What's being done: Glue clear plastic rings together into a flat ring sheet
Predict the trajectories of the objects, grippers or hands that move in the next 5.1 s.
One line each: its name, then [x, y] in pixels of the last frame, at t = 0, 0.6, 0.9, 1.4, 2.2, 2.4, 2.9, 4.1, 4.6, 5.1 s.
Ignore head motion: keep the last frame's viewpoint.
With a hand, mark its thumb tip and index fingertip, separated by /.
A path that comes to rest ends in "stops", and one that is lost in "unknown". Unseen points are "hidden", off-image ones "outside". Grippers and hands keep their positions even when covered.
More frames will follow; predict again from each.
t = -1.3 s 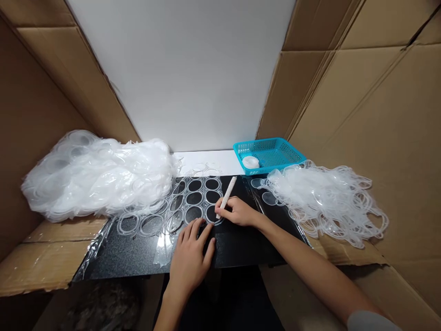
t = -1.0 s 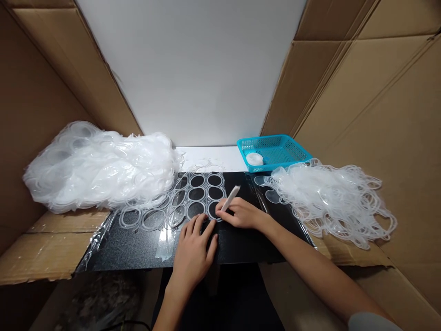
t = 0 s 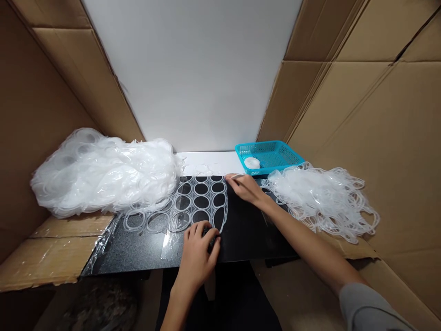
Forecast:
white pen-shaped tool: [236, 177] [232, 188] [234, 188] [235, 211] [234, 191] [232, 197] [237, 194] [233, 204] [235, 201] [230, 181]
left hand: [215, 237]/[219, 235] [226, 229]/[230, 216] [227, 228]/[230, 215] [228, 226]/[227, 210] [224, 225]/[226, 216] [227, 226]/[228, 213] [225, 227]/[226, 217] [230, 228]/[229, 212] [228, 226]/[229, 219] [226, 227]/[227, 222]
right hand: [226, 180]/[222, 183] [220, 198]/[219, 204] [221, 199]/[220, 204] [220, 209]/[217, 209] [221, 201]/[218, 207] [220, 204]/[219, 209] [222, 200]/[218, 205] [221, 204]/[219, 208] [223, 195]/[220, 196] [220, 184]/[217, 188]

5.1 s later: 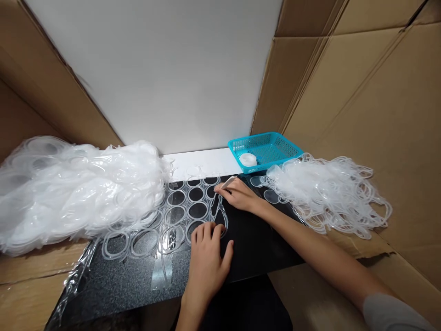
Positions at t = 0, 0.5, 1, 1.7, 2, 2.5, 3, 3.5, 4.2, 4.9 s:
white pen-shaped tool: [227, 184] [237, 172] [233, 191] [230, 198] [234, 213] [229, 176] [227, 166] [237, 170] [228, 177] [242, 183]
left hand: [227, 240]/[227, 232] [227, 240]/[227, 244] [227, 237]/[229, 225] [228, 238]/[229, 225] [228, 238]/[228, 224] [229, 239]/[229, 225] [229, 241]/[229, 225] [229, 233]/[229, 219] [213, 166]/[212, 171] [210, 196]/[210, 200]
right hand: [216, 189]/[212, 193] [222, 177]/[217, 184] [221, 207]/[220, 215] [219, 211]/[216, 215] [217, 206]/[211, 203] [215, 178]/[213, 181] [215, 162]/[215, 165] [224, 182]/[220, 190] [222, 191]/[222, 198] [229, 194]/[227, 197]

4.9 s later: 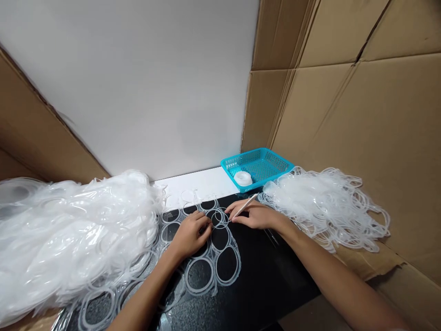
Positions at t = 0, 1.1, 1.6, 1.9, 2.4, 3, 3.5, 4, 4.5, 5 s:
white pen-shaped tool: [243, 207] [232, 207] [227, 220] [224, 232] [228, 204] [231, 183] [231, 174] [221, 192] stops
left hand: [211, 225]/[212, 230] [215, 240]/[218, 243] [215, 241]/[220, 239] [214, 240]/[221, 237] [213, 239]/[218, 240] [213, 238]/[217, 241] [213, 238]/[216, 245] [205, 216]/[210, 217] [204, 221]/[210, 221] [205, 221]/[210, 220]
right hand: [232, 220]/[230, 224] [219, 220]/[216, 224] [218, 227]/[214, 230] [217, 231]/[207, 229] [216, 210]/[210, 213] [220, 186]/[214, 190] [219, 180]/[214, 184] [210, 201]/[207, 205] [208, 205]/[207, 210] [208, 206]/[207, 210]

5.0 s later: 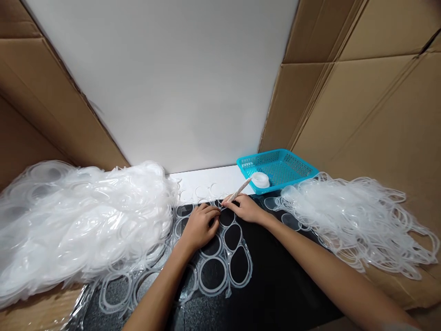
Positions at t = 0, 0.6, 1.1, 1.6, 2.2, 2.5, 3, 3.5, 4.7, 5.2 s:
white pen-shaped tool: [237, 193] [239, 192] [234, 205] [239, 194] [236, 171] [241, 197] [237, 197] [250, 188] [239, 197] [244, 195]
clear plastic ring sheet: [183, 252] [183, 252] [183, 252] [184, 252] [184, 253] [184, 254] [182, 252] [191, 251] [194, 256] [194, 258]
left hand: [218, 218]/[224, 217] [217, 218]/[224, 217] [220, 219]/[226, 215] [219, 219]/[222, 222] [214, 227]/[213, 232] [216, 226]/[221, 226] [215, 219]/[217, 227] [251, 252]/[250, 229] [228, 227]/[225, 204] [225, 216]/[223, 218]
right hand: [223, 203]/[221, 207] [223, 202]/[222, 206] [223, 208]/[219, 212] [228, 195]/[222, 198] [228, 170]/[222, 173] [224, 202]/[219, 206] [222, 208]/[220, 213] [234, 193]/[230, 194] [225, 217]/[224, 216] [227, 209]/[225, 213]

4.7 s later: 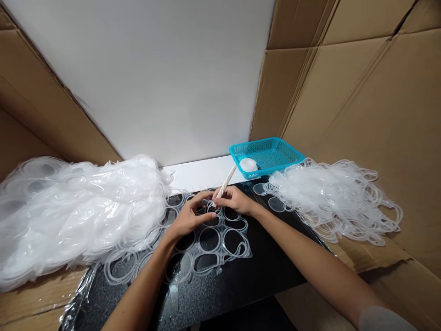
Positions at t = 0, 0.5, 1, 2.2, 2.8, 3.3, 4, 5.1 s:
white pen-shaped tool: [225, 184] [230, 182] [232, 178] [220, 199] [220, 197] [235, 179] [230, 187] [237, 181]
left hand: [216, 212]/[214, 192] [212, 201]/[212, 204] [203, 193]/[201, 196] [219, 208]/[215, 207] [210, 198]/[211, 204] [205, 199]/[203, 186] [207, 197]/[204, 188] [214, 209]/[217, 207]
right hand: [212, 202]/[212, 202] [214, 195]/[214, 200] [222, 182]/[218, 189] [213, 204]/[216, 206] [214, 203]/[221, 202] [223, 182]/[221, 191] [210, 201]/[212, 200] [218, 186]/[217, 187]

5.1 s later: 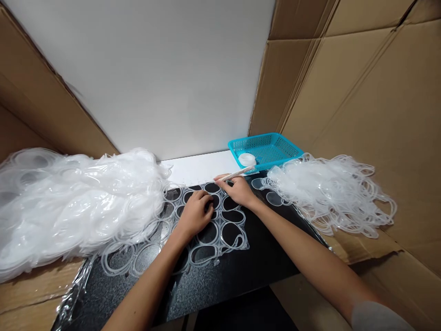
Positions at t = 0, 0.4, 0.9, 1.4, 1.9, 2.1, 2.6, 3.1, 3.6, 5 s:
white pen-shaped tool: [235, 175] [228, 177] [230, 176] [228, 179] [226, 187] [228, 181] stops
right hand: [216, 180]/[215, 181] [213, 188]/[211, 190] [215, 187]/[213, 190] [214, 189]/[212, 191] [213, 194]/[207, 195] [214, 190]/[210, 193] [215, 189]/[212, 193] [214, 191]/[210, 194] stops

